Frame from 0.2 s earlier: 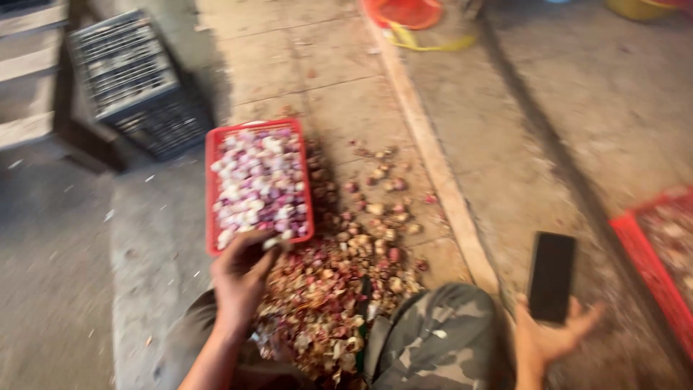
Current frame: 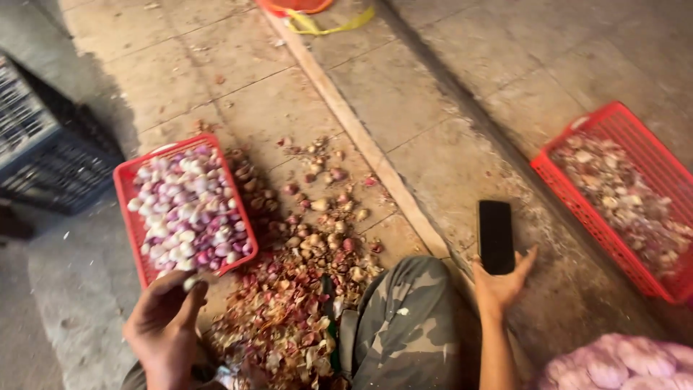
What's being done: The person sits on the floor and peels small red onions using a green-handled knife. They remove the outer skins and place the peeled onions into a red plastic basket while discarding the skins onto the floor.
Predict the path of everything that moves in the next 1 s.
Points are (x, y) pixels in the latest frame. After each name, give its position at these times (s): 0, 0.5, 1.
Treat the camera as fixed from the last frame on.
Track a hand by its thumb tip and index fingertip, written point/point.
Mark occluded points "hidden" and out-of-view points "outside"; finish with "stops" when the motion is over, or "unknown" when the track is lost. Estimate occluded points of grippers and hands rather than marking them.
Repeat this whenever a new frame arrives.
small pale onion: (193, 284) (205, 287) (284, 296)
left hand: (200, 289)/(187, 277) (211, 294)/(200, 283) (287, 306)/(286, 293)
right hand: (479, 258)/(537, 247) (472, 254)/(531, 247) (356, 294)/(359, 285)

